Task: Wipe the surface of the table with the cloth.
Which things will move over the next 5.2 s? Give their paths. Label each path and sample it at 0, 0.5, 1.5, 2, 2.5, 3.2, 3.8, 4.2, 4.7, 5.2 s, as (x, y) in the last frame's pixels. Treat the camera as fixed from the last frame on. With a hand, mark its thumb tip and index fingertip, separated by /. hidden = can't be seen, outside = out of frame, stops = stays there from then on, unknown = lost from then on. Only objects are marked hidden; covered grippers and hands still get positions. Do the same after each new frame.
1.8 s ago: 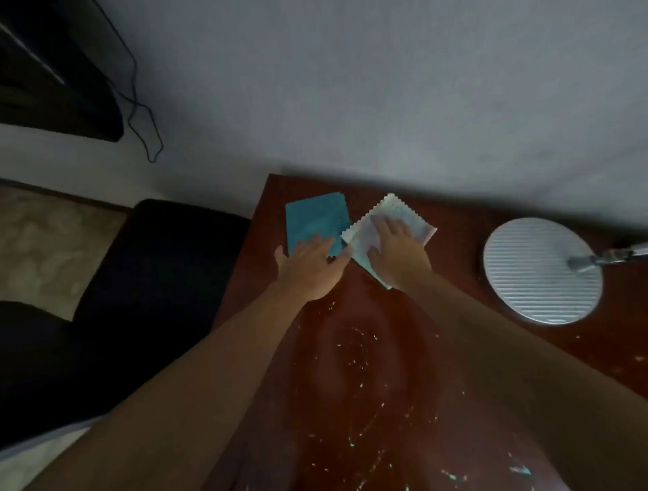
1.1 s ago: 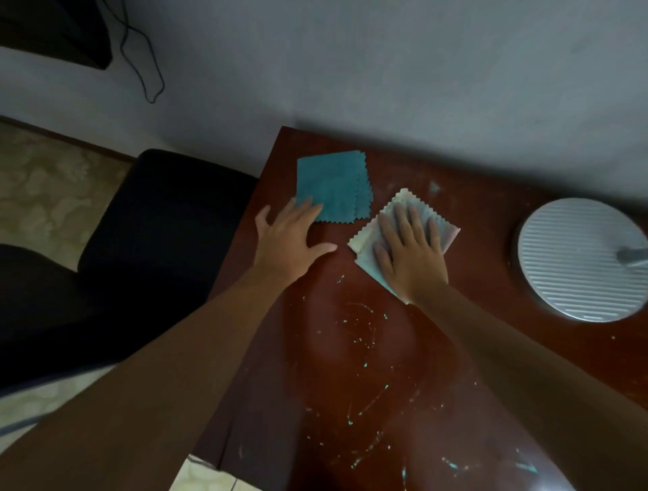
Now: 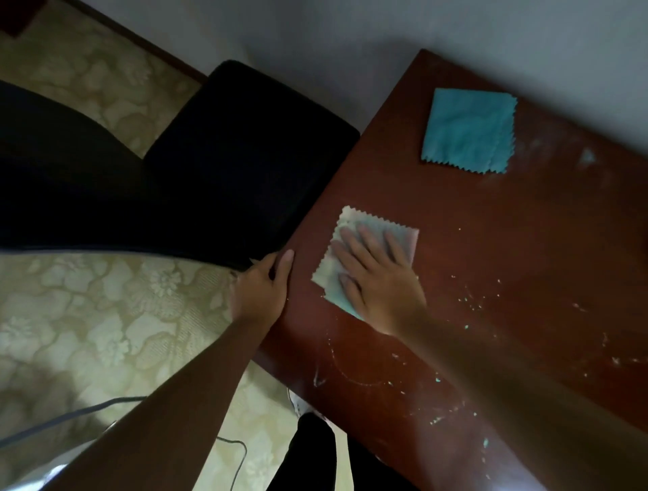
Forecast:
pale green cloth with zigzag edges: (366, 263) (339, 278) (350, 264) (354, 278) (365, 277) (361, 295) (379, 284) (463, 242) (451, 280) (455, 311)
left hand: (286, 253)/(285, 253) (286, 253)/(286, 255) (293, 263)/(282, 264) (289, 261)/(282, 263) (290, 260)/(279, 262) (298, 264)/(277, 254) (307, 269)/(308, 241) (374, 262)/(389, 233) (380, 260)/(391, 234) (383, 258)/(390, 233)
right hand: (346, 275)/(340, 243) (319, 292)/(310, 261) (322, 267)/(327, 233) (325, 285)/(331, 249) (335, 278)/(345, 244) (334, 296)/(347, 262) (352, 285)/(359, 252) (440, 242)/(444, 210) (431, 282)/(429, 248) (433, 313)/(432, 277)

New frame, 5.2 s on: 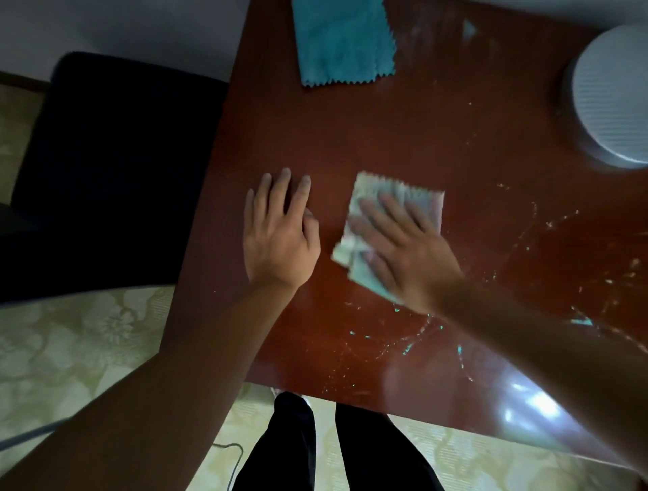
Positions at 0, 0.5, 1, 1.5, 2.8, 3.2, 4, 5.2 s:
pale green cloth with zigzag edges: (390, 235) (410, 199) (411, 201) (402, 198) (440, 27) (450, 52) (408, 188) (400, 207)
left hand: (300, 209)/(299, 178) (301, 209)/(299, 177) (300, 209)/(297, 177) (326, 190)/(325, 163) (396, 146)/(385, 118) (395, 148)/(384, 119) (313, 230)/(303, 198) (314, 234)/(303, 199)
right hand: (369, 246)/(358, 210) (386, 202)/(383, 166) (389, 208)/(382, 172) (382, 210)/(369, 176) (417, 25)/outside (428, 53)/(418, 26) (383, 195)/(374, 160) (376, 212)/(369, 175)

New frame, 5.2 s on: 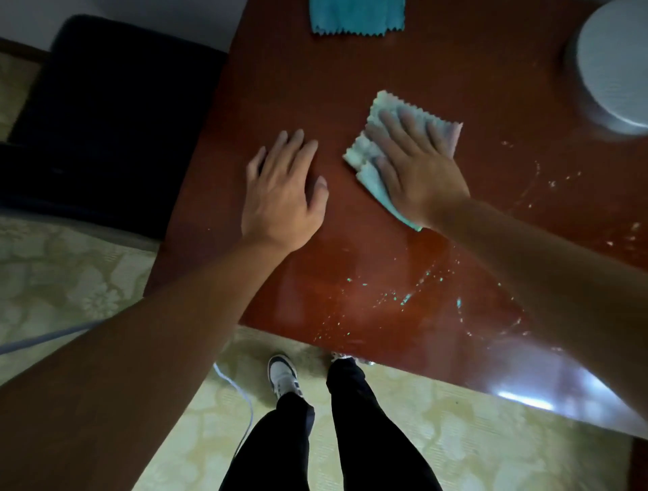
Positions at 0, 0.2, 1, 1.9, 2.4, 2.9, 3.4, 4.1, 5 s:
pale green cloth with zigzag edges: (404, 157) (367, 254) (356, 249) (240, 227) (218, 277) (354, 310) (420, 233) (451, 229) (405, 329)
left hand: (316, 176)/(306, 142) (310, 207)/(315, 171) (296, 258)/(308, 213) (155, 256)/(172, 249) (161, 273)/(160, 244) (309, 259)/(308, 243) (366, 212)/(375, 186) (382, 216)/(390, 189) (375, 248)/(379, 231)
right hand: (380, 160)/(375, 124) (343, 266)/(336, 225) (329, 253)/(330, 212) (211, 238)/(205, 201) (192, 298)/(183, 260) (332, 325)/(323, 286) (399, 243)/(389, 206) (432, 239)/(417, 205) (384, 343)/(373, 307)

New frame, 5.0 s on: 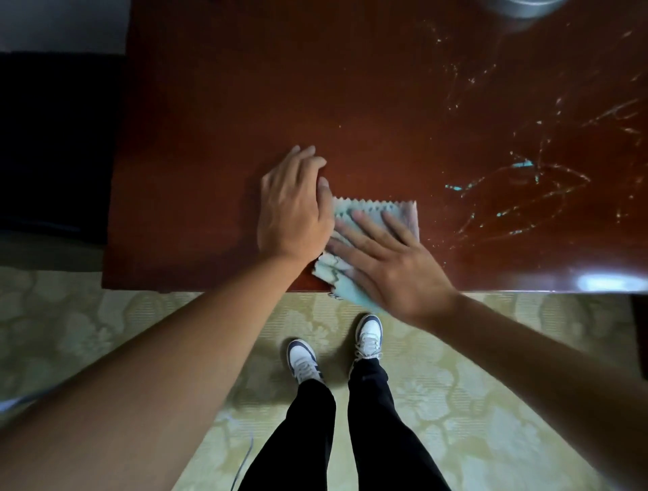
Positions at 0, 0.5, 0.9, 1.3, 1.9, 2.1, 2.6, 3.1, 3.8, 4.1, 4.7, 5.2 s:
pale green cloth with zigzag edges: (368, 250) (368, 250) (379, 226) (356, 163) (370, 164) (383, 197) (384, 163) (387, 217) outside outside (435, 30) (449, 90)
left hand: (317, 180)/(319, 165) (320, 180)/(321, 165) (310, 182)/(315, 155) (301, 175)/(301, 151) (306, 173)/(300, 150) (308, 173)/(303, 153) (314, 175)/(306, 154) (318, 178)/(308, 158) (380, 68)/(365, 45) (377, 62)/(360, 46) (377, 65)/(362, 46) (379, 77)/(371, 57)
right hand: (350, 269)/(333, 240) (342, 265)/(335, 233) (351, 236)/(342, 205) (330, 163)/(325, 134) (349, 161)/(343, 136) (358, 197)/(351, 172) (359, 164)/(359, 134) (359, 222)/(351, 195) outside outside (421, 48)/(402, 24) (436, 110)/(411, 82)

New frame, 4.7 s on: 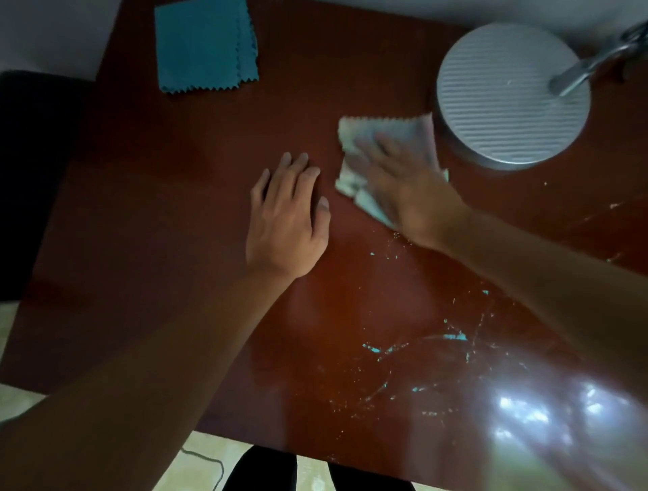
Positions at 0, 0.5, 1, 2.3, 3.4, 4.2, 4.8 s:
pale green cloth with zigzag edges: (390, 170) (389, 241) (381, 289) (394, 298) (354, 418) (554, 229) (524, 226)
left hand: (319, 198)/(311, 170) (317, 213)/(317, 186) (311, 295)/(319, 265) (294, 354)/(308, 325) (297, 358)/(311, 331) (396, 310)/(394, 281) (391, 308)/(393, 283)
right hand: (370, 186)/(357, 154) (368, 262)/(352, 221) (365, 309)/(348, 269) (367, 300)/(374, 257) (332, 433)/(324, 390) (523, 234)/(523, 195) (492, 228)/(505, 185)

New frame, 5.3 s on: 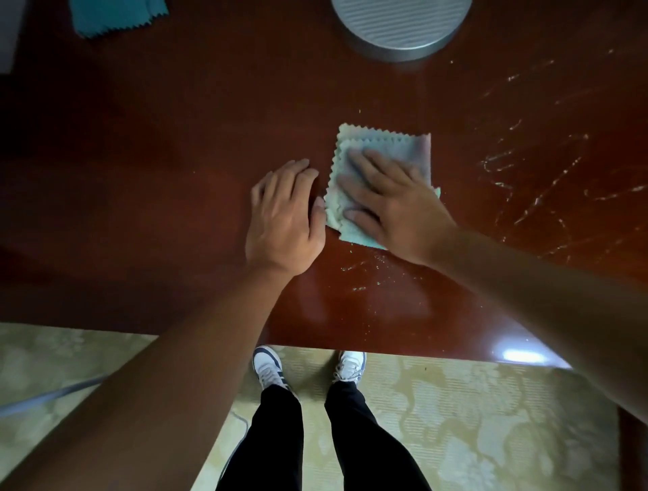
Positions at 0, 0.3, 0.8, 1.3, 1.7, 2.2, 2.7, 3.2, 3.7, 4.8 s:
pale green cloth with zigzag edges: (381, 185) (383, 158) (379, 217) (372, 260) (377, 232) (341, 258) (250, 172) (201, 188) (294, 237) (454, 113)
left hand: (315, 201)/(311, 174) (316, 199)/(312, 173) (315, 201)/(311, 174) (293, 244)/(289, 214) (286, 274)/(288, 245) (282, 276)/(287, 247) (146, 246)/(144, 215) (150, 245)/(155, 219) (216, 249)/(219, 207) (365, 161)/(351, 134)
right hand: (351, 214)/(347, 174) (361, 177)/(361, 136) (357, 233)/(353, 195) (351, 276)/(347, 235) (352, 244)/(353, 207) (317, 265)/(325, 229) (227, 177)/(231, 147) (180, 197)/(184, 166) (271, 243)/(281, 211) (434, 118)/(431, 92)

